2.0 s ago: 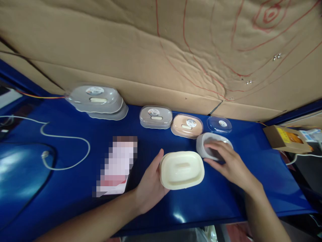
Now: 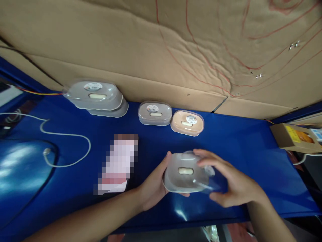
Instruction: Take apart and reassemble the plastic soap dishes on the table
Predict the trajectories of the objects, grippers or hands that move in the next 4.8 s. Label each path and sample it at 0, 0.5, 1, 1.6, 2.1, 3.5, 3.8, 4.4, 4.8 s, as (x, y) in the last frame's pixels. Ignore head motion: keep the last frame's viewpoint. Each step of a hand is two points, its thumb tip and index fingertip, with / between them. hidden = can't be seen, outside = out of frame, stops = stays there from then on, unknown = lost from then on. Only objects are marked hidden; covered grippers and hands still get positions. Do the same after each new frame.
gray slotted soap tray: (185, 173) (185, 177) (183, 178) (181, 177) (180, 179) (215, 133) (216, 134) (220, 129) (220, 129)
clear lid with sticker: (202, 172) (189, 175) (186, 176) (185, 174) (184, 177) (217, 131) (218, 132) (221, 127) (221, 127)
peach slotted soap tray: (187, 124) (187, 124) (187, 124) (187, 124) (187, 124) (187, 124) (187, 124) (187, 124) (185, 139)
clear lid with sticker: (188, 121) (188, 121) (188, 121) (188, 121) (188, 121) (188, 121) (188, 121) (188, 121) (187, 137)
left hand: (172, 151)/(192, 160) (173, 151)/(191, 163) (172, 151)/(190, 164) (173, 152)/(189, 165) (172, 152)/(188, 167) (177, 159)/(192, 169) (179, 162)/(192, 173) (181, 166)/(190, 174) (176, 159)/(188, 165)
right hand: (208, 188)/(197, 163) (200, 196)/(185, 175) (195, 196)/(181, 180) (190, 202)/(182, 180) (191, 209)/(181, 180) (212, 143)/(218, 127) (216, 141)/(218, 127) (198, 140)/(201, 119) (190, 154)/(194, 136)

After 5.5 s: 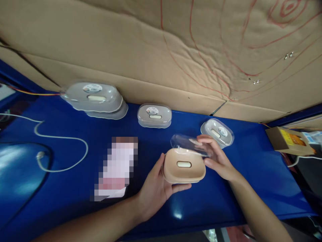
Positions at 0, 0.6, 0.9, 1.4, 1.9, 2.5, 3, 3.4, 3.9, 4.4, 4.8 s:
peach slotted soap tray: (184, 167) (185, 169) (190, 165) (200, 156) (190, 148) (193, 145) (193, 145) (190, 143) (183, 157) (179, 163) (181, 169)
clear lid with sticker: (191, 145) (186, 123) stops
cream soap dish base: (184, 164) (186, 168) (190, 164) (194, 180) (196, 190) (187, 186) (185, 184) (184, 177) (179, 180) (179, 163) (181, 167)
left hand: (167, 154)/(184, 156) (170, 156)/(188, 160) (182, 170)/(183, 151) (196, 202)/(187, 165) (179, 207)/(184, 173) (172, 164)/(168, 185) (170, 156)/(191, 163) (170, 157)/(184, 161) (165, 155)/(182, 157) (166, 151)/(184, 153) (167, 155)/(178, 154)
right hand: (202, 161)/(198, 143) (192, 197)/(183, 156) (196, 193)/(185, 153) (208, 170)/(196, 147) (190, 162)/(188, 143) (186, 211)/(174, 176) (189, 217)/(180, 182) (195, 158)/(192, 145) (194, 174)/(189, 164) (188, 182)/(182, 172) (203, 168)/(189, 152)

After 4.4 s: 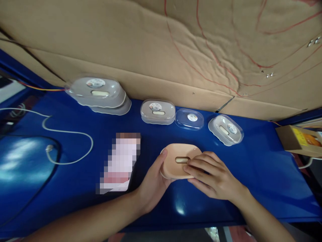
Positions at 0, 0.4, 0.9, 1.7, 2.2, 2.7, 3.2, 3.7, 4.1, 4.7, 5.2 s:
gray slotted soap tray: (225, 130) (225, 130) (225, 130) (225, 130) (225, 130) (225, 130) (225, 130) (225, 130) (225, 130) (223, 128) (219, 156)
clear lid with sticker: (227, 128) (227, 128) (227, 128) (227, 128) (227, 128) (227, 128) (227, 128) (227, 128) (227, 128) (225, 126) (224, 151)
peach slotted soap tray: (182, 161) (184, 166) (185, 169) (180, 159) (181, 161) (183, 168) (184, 173) (191, 152) (191, 126) (195, 117) (195, 117)
clear lid with sticker: (190, 119) (190, 119) (193, 135) (183, 153) (183, 157) (187, 169) (189, 173) (194, 150) (193, 124) (196, 114) (196, 114)
cream soap dish base: (182, 160) (184, 165) (185, 168) (181, 157) hidden hidden hidden hidden hidden hidden hidden
left hand: (168, 148)/(187, 150) (169, 152)/(181, 151) (171, 152)/(182, 153) (164, 145)/(181, 146) (165, 144)/(185, 148) (175, 152)/(189, 153) (180, 156)/(190, 157) (166, 147)/(183, 149) (173, 153)/(187, 158) (176, 158)/(187, 165) (177, 156)/(195, 163)
right hand: (191, 179)/(185, 170) (206, 166)/(192, 150) (194, 147)/(194, 131) (197, 165)/(193, 150) (202, 177)/(196, 172) (194, 189)/(191, 151) (197, 193)/(189, 156) (194, 169)/(197, 136) (190, 138)/(196, 114) (218, 136)/(230, 117) (220, 175)/(223, 140)

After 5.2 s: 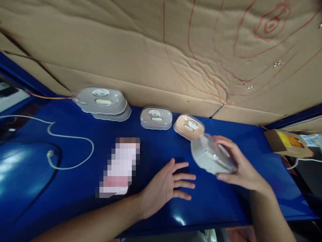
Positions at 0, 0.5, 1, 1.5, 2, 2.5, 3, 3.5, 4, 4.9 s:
cream soap dish base: hidden hidden (192, 189) (188, 176) (186, 168) (191, 186) (184, 196) (179, 206) (169, 195) (175, 200)
gray slotted soap tray: (212, 156) (187, 166) (192, 189) (187, 176) (187, 167) (194, 164) (194, 165) (191, 163) (191, 163) (187, 169)
clear lid with sticker: (216, 151) (192, 161) (191, 152) (195, 140) stops
left hand: (174, 158)/(191, 165) (169, 156)/(187, 158) (178, 170)/(185, 178) (173, 161)/(187, 167) (168, 155)/(187, 164) (184, 173)/(183, 166) (172, 187)/(170, 172) (158, 200)/(157, 180) (145, 197)/(143, 183) (156, 176)/(171, 180)
right hand: (214, 174)/(215, 142) (201, 188)/(190, 151) (193, 165)/(191, 144) (196, 182)/(190, 151) (195, 188)/(185, 160) (202, 179)/(192, 158) (196, 183)/(190, 163) (186, 223)/(178, 183) (181, 222)/(177, 213) (197, 191)/(191, 180)

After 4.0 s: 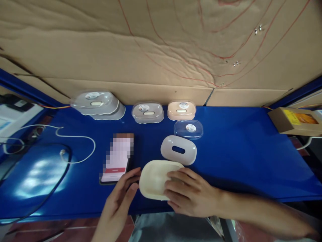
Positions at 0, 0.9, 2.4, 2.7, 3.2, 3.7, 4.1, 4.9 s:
cream soap dish base: (160, 179) (167, 184) hidden hidden hidden hidden hidden hidden
gray slotted soap tray: (179, 150) (171, 155) (171, 153) (170, 150) (174, 157) (171, 150) (171, 149) (182, 106)
clear lid with sticker: (188, 129) (188, 129) (174, 151) (173, 149) (180, 164) (173, 149) (173, 148) (182, 103)
left hand: (137, 182)/(138, 171) (148, 164)/(164, 168) (158, 141)/(172, 145) (160, 145)/(169, 143) (171, 182)/(171, 147) (157, 146)/(164, 143) (159, 142)/(166, 140) (162, 146)/(170, 143)
right hand: (170, 202)/(167, 195) (183, 174)/(174, 164) (181, 164)/(175, 159) (182, 161)/(174, 158) (195, 155)/(189, 132) (193, 168)/(190, 134) (182, 164)/(183, 133) (187, 115)/(196, 95)

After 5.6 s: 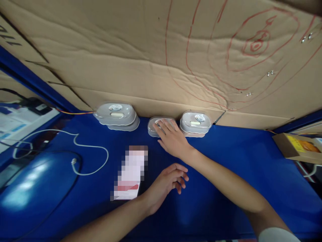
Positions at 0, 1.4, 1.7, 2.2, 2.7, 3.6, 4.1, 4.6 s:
gray slotted soap tray: (161, 128) (193, 202) (189, 197) (188, 184) (192, 186) (218, 179) (210, 177) (189, 175)
clear lid with sticker: (161, 124) (193, 157) (192, 150) stops
cream soap dish base: hidden (190, 198) (185, 192) (186, 181) (191, 184) (200, 208) (202, 220) (197, 219)
left hand: (184, 173)/(187, 173) (196, 229)/(202, 186) (190, 222)/(202, 187) (195, 204)/(194, 172) (187, 204)/(196, 171) (189, 230)/(204, 193) (198, 233)/(206, 226) (197, 235)/(201, 230)
right hand: (159, 140)/(153, 126) (193, 171)/(187, 157) (197, 167)/(190, 156) (192, 208)/(186, 168) (202, 207)/(190, 173) (232, 186)/(215, 162) (222, 192)/(211, 164) (202, 191)/(193, 173)

